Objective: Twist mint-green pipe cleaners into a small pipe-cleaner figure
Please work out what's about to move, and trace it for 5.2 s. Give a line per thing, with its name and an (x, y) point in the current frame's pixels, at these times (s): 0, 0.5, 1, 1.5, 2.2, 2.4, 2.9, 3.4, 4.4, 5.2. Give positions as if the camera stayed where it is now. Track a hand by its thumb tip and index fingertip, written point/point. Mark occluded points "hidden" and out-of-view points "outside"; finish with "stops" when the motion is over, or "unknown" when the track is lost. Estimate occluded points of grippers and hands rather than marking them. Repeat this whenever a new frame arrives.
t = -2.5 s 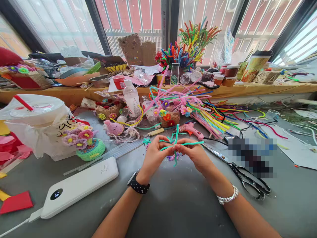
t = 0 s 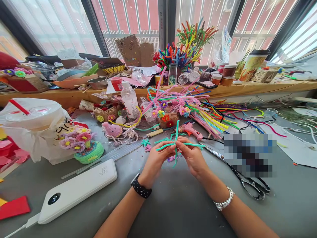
left hand: (175, 147)/(175, 145) (176, 146)/(172, 143) (173, 145)/(169, 143) (174, 146)/(171, 145) (177, 148)/(171, 142) (176, 148)/(171, 143) (175, 147)/(167, 142) (171, 144)/(163, 140) (172, 144)/(166, 140) (170, 143)/(167, 141)
right hand: (177, 143)/(177, 144) (176, 144)/(174, 145) (175, 144)/(174, 143) (175, 143)/(172, 143) (177, 142)/(175, 143) (176, 143)/(175, 144) (185, 135)/(178, 140) (188, 133)/(186, 131) (180, 144)/(174, 138) (179, 142)/(175, 140)

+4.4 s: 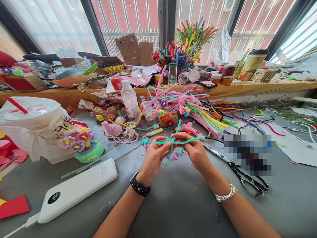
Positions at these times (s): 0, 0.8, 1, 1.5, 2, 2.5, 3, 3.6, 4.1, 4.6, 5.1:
left hand: (172, 143)/(166, 139) (170, 142)/(167, 140) (171, 142)/(167, 141) (173, 143)/(168, 141) (175, 146)/(168, 141) (174, 145)/(168, 137) (174, 145)/(169, 137) (172, 144)/(162, 131) (172, 144)/(153, 128) (175, 145)/(178, 140) (179, 149)/(182, 136)
right hand: (180, 143)/(174, 137) (179, 141)/(175, 139) (180, 141)/(175, 139) (179, 142)/(175, 139) (176, 145)/(172, 140) (176, 144)/(170, 141) (178, 143)/(174, 150) (179, 141)/(175, 151) (179, 141)/(175, 150) (178, 142)/(172, 148) (177, 142)/(173, 144)

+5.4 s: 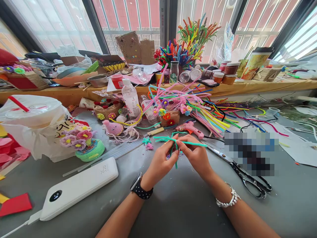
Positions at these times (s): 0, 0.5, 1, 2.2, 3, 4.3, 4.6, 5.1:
left hand: (180, 151)/(182, 137) (180, 148)/(186, 146) (174, 141)/(175, 135) (181, 150)/(179, 149) (180, 146)/(176, 152) (180, 148)/(176, 143) (179, 148)/(176, 144) (176, 144)/(175, 141)

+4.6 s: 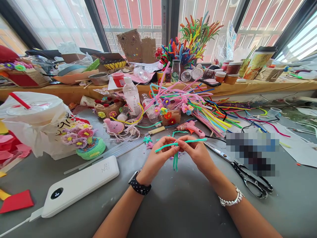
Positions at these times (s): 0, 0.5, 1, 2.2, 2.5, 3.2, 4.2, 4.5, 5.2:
mint-green pipe-cleaner figure: (177, 144) (176, 141) (175, 140) (173, 143) (175, 146) (176, 152) (171, 142) stops
left hand: (181, 147)/(177, 143) (178, 143)/(176, 140) (175, 142)/(176, 140) (173, 138)/(172, 143) (176, 142)/(173, 148) (176, 150)/(171, 157) (171, 140)/(169, 148) (169, 138)/(168, 146) (168, 138)/(166, 145)
right hand: (178, 142)/(177, 144) (178, 142)/(176, 139) (176, 147)/(178, 151) (175, 148)/(174, 151) (177, 148)/(177, 151) (178, 150)/(179, 151) (175, 150)/(172, 152) (171, 150)/(171, 153) (165, 155)/(170, 160)

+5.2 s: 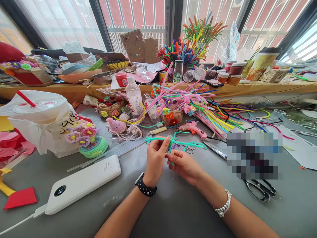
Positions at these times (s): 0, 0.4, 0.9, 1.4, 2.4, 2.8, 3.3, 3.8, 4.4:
mint-green pipe-cleaner figure: (172, 141) (175, 142) (181, 148) (179, 149) (182, 149) (183, 142) (183, 145) (183, 146) (179, 152)
left hand: (170, 138)/(168, 145) (174, 139)/(173, 144) (181, 146)/(181, 150) (181, 146)/(179, 153) (180, 154)/(180, 153) (178, 149)/(179, 146) (183, 156)/(188, 154) (183, 157)/(188, 157) (180, 157)/(179, 161)
right hand: (167, 155)/(172, 160) (181, 145)/(178, 142) (183, 148)/(182, 149) (180, 150)/(180, 153) (184, 150)/(185, 154) (186, 141)/(186, 145) (185, 143)/(183, 145) (184, 143)/(182, 146) (176, 161)/(176, 168)

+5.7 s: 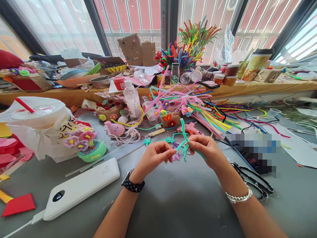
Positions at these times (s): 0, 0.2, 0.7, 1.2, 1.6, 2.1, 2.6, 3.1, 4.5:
mint-green pipe-cleaner figure: (186, 143) (185, 141) (180, 146) (176, 153) (172, 171) (183, 149) (184, 138) (185, 137) (179, 153)
left hand: (177, 151)/(173, 157) (179, 153)/(174, 160) (182, 158)/(179, 162) (175, 159)/(172, 163) (175, 159)/(169, 165) (177, 148)/(172, 156) (177, 147)/(174, 156) (177, 151)/(176, 154) (180, 152)/(179, 152)
right hand: (189, 144)/(188, 148) (187, 142)/(186, 144) (182, 145)/(181, 147) (175, 162)/(173, 165) (175, 176)/(172, 181) (186, 153)/(185, 157) (187, 141)/(186, 142) (187, 139)/(186, 141) (180, 154)/(180, 158)

